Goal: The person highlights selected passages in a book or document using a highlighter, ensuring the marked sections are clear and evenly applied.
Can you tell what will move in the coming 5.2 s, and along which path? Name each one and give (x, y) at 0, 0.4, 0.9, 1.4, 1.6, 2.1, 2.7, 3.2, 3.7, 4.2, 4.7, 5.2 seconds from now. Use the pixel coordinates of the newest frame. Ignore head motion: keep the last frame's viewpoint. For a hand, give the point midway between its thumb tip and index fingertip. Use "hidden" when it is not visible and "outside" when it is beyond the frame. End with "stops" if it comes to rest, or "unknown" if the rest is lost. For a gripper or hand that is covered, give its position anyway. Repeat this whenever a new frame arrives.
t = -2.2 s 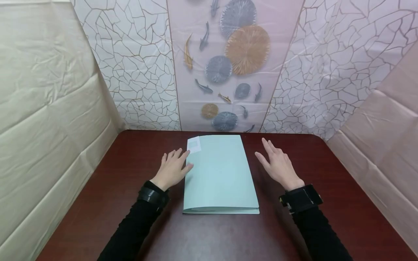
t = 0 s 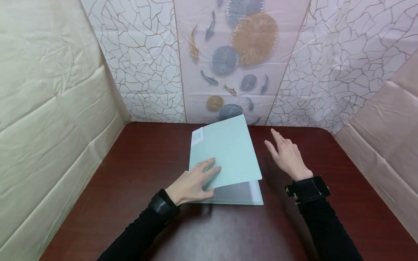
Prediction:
mint green folder with clipped pages: (223, 159) (219, 156) (209, 159) (202, 161) (198, 160) (190, 157) stops
left hand: (221, 178) (212, 174) (196, 167) (179, 164) (173, 167) (163, 182) (161, 182) (164, 182) (168, 178) (174, 190) (197, 177) (206, 177)
right hand: (273, 137) (270, 136) (268, 136) (266, 137) (265, 138) (265, 139) (265, 142) (265, 142) (267, 143) (269, 144) (270, 143) (280, 142)

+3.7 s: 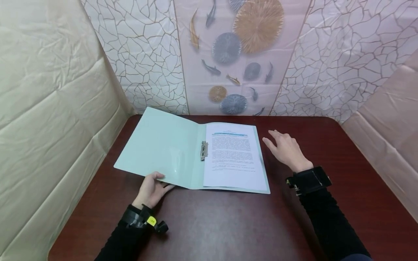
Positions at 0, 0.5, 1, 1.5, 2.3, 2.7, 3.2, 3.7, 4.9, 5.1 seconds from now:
blue highlighter: hidden hidden hidden hidden (294, 152) (294, 153) (295, 153) (287, 144) (254, 148) (248, 151)
clear highlighter cap: hidden hidden hidden hidden (290, 141) (290, 142) (291, 142) (282, 131) (242, 144) (235, 151)
left hand: (171, 171) (177, 183) (200, 170) (210, 170) (213, 175) (213, 175) (212, 173) (211, 163) (220, 152) (223, 152)
right hand: (271, 135) (273, 135) (274, 135) (284, 134) (297, 156) (297, 157) (299, 158) (292, 151) (266, 154) (260, 154)

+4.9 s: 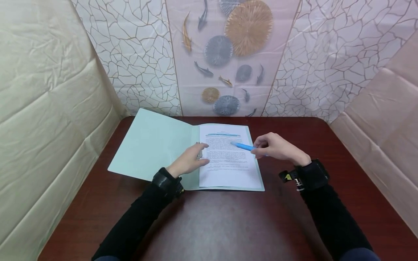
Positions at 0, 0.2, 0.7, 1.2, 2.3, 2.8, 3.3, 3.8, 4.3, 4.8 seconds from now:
blue highlighter: (246, 147) (240, 150) (232, 153) (231, 149) (230, 150) (229, 149) (233, 145) (238, 136) (248, 126) (252, 122)
clear highlighter cap: (234, 144) (228, 150) (216, 158) hidden hidden hidden hidden hidden hidden (222, 195)
left hand: (213, 152) (216, 152) (227, 155) (228, 155) (229, 155) (231, 155) (232, 148) (224, 152) (227, 188) (229, 199)
right hand: (258, 153) (252, 153) (242, 153) (237, 149) (232, 149) (233, 149) (237, 145) (243, 136) (253, 126) (256, 121)

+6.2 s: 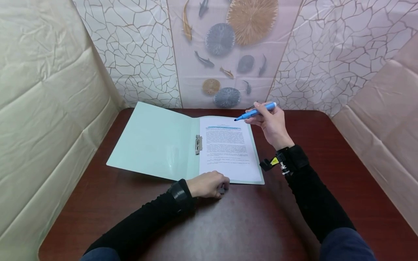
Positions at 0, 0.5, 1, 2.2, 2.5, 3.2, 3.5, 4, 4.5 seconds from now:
blue highlighter: (255, 112) (258, 111) (257, 111) (250, 115) (252, 112) (253, 112) (253, 111) (248, 112) (234, 115)
left hand: (228, 193) (228, 193) (228, 193) (228, 189) (222, 171) (220, 168) stops
right hand: (261, 108) (257, 109) (254, 110) (249, 113) (250, 109) (251, 110) (250, 110) (245, 110) (231, 114)

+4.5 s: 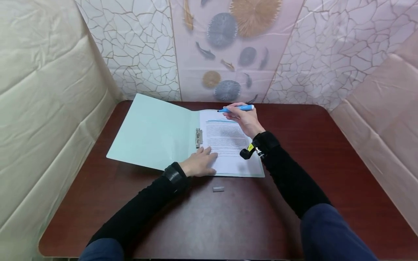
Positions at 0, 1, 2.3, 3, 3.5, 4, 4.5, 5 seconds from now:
blue highlighter: (236, 109) (221, 118) (219, 120) stops
right hand: (233, 108) (219, 117) (217, 119) stops

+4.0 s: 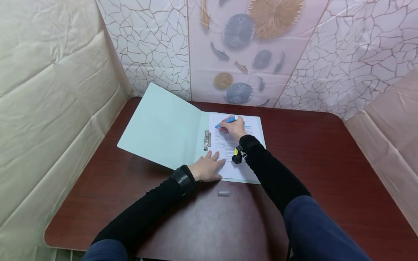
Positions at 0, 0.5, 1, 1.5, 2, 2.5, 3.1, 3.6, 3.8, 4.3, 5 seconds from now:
blue highlighter: (227, 122) (228, 122) (228, 122) (229, 122) (229, 122) (231, 121) (232, 121) (233, 121) stops
right hand: (225, 123) (226, 123) (227, 123) (228, 124) (228, 124) (229, 123) (231, 123) (232, 123) stops

